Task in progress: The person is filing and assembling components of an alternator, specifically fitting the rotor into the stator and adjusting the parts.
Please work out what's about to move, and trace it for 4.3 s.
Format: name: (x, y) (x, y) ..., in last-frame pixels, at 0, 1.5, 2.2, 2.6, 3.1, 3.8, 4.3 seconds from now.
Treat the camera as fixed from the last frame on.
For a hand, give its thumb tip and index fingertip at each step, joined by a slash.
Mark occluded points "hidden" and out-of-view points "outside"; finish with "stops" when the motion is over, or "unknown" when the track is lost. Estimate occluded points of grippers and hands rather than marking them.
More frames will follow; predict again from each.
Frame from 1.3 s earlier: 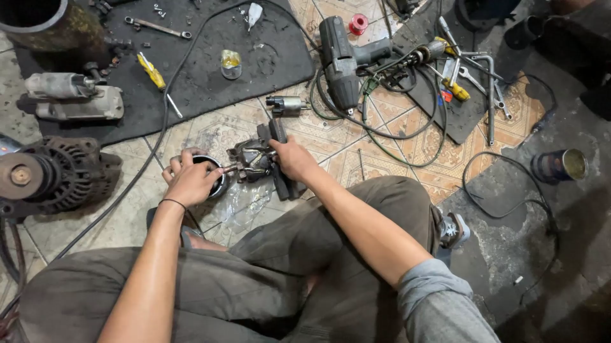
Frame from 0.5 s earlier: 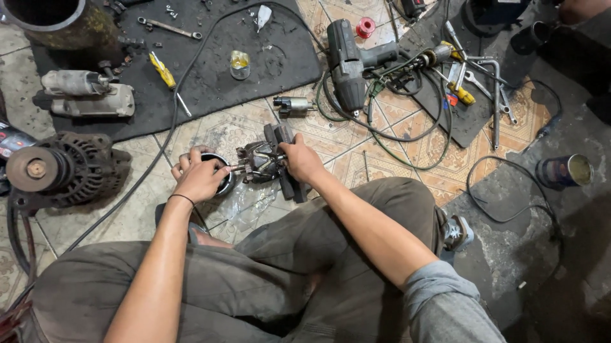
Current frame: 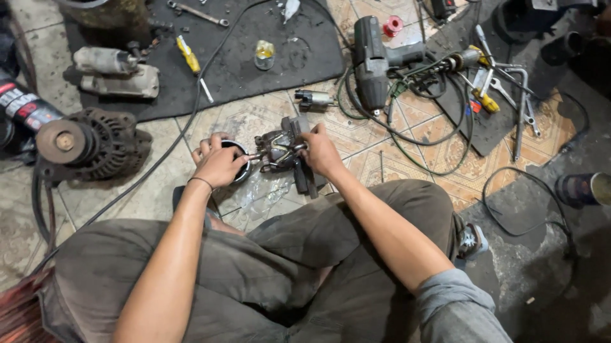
right hand: (300, 153)/(297, 145) (308, 145)/(309, 146) (297, 178)/(308, 161) (302, 171)/(308, 163) (304, 161)/(303, 138) (302, 156)/(299, 148) (299, 156)/(299, 145)

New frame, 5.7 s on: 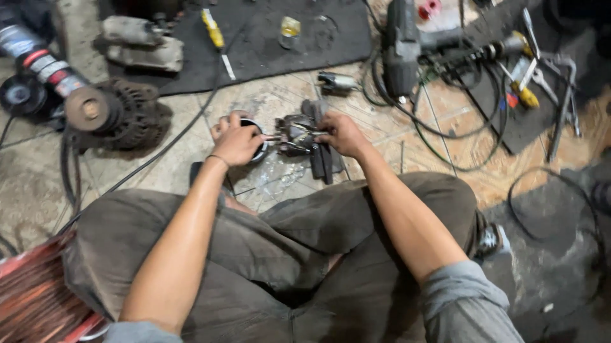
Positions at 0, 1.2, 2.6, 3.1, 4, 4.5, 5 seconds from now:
left hand: (264, 138)/(260, 138) (254, 137)/(247, 140) stops
right hand: (315, 140)/(315, 129) (309, 150)/(309, 134) (306, 161)/(323, 144) (317, 146)/(318, 129) (309, 143)/(309, 135) (305, 150)/(306, 144) (308, 141)/(306, 132)

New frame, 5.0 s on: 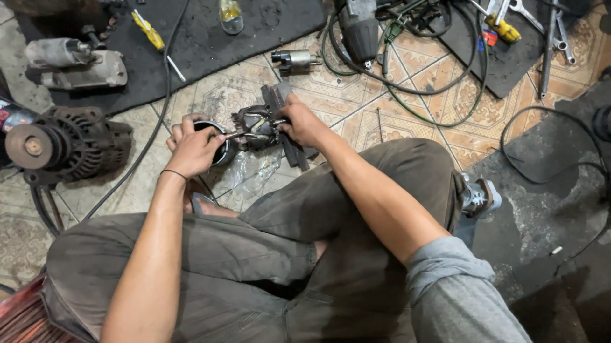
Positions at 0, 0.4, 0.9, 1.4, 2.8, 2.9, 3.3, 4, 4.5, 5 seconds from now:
left hand: (221, 137)/(219, 139) (222, 137)/(219, 138) (222, 137)/(219, 140) (223, 136)/(221, 139) (224, 136)/(221, 138) (226, 136)/(222, 137) (227, 134)/(221, 134) (220, 137)/(209, 147) (220, 135)/(212, 146) (219, 138)/(214, 141)
right hand: (279, 129)/(276, 119) (284, 132)/(278, 118) (293, 102)/(291, 113) (281, 133)/(279, 115) (281, 126)/(279, 117) (280, 127)/(279, 117) (282, 128)/(281, 115) (277, 127)/(275, 116) (276, 130)/(274, 117) (284, 123)/(281, 116)

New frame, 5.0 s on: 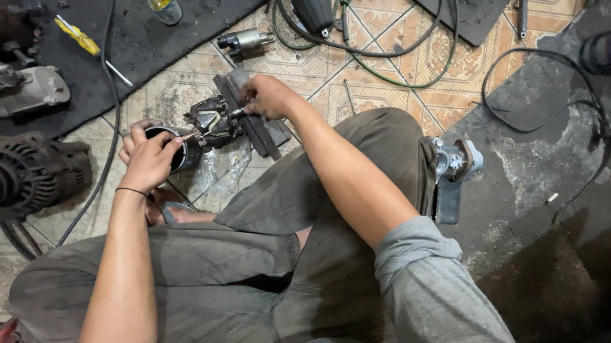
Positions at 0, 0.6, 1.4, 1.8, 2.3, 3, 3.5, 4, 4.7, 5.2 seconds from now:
right hand: (245, 112)/(240, 104) (243, 118)/(238, 104) (242, 84)/(239, 87) (251, 59)/(264, 71) (242, 93)/(242, 89) (237, 119)/(231, 106) (242, 118)/(240, 104) (241, 113)/(238, 105) (239, 111)/(237, 101) (239, 113)/(233, 97)

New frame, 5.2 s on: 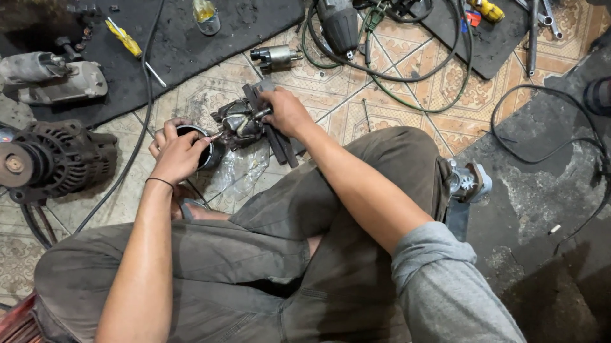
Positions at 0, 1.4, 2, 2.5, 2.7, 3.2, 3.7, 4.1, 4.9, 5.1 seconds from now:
right hand: (263, 122)/(259, 106) (263, 123)/(261, 115) (263, 121)/(263, 114) (262, 125)/(260, 113) (263, 123)/(261, 115) (262, 124)/(262, 116) (262, 125)/(263, 116) (268, 151)/(261, 107) (272, 156)/(261, 116) (266, 158)/(259, 117)

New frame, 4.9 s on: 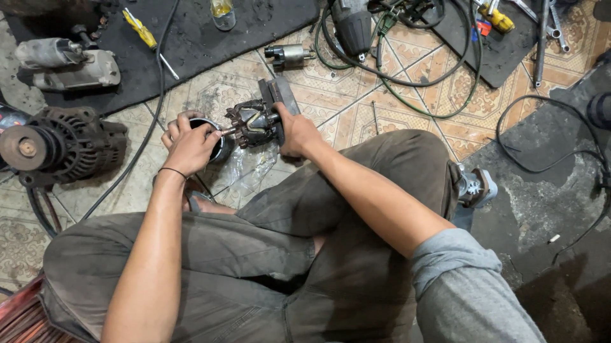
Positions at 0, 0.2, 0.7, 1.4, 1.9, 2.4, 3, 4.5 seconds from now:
right hand: (281, 154)/(272, 113) (276, 155)/(271, 115) (278, 125)/(275, 108) (277, 120)/(277, 111) (275, 119)/(274, 112) (273, 118)/(273, 114) (274, 123)/(272, 112) (274, 126)/(274, 117)

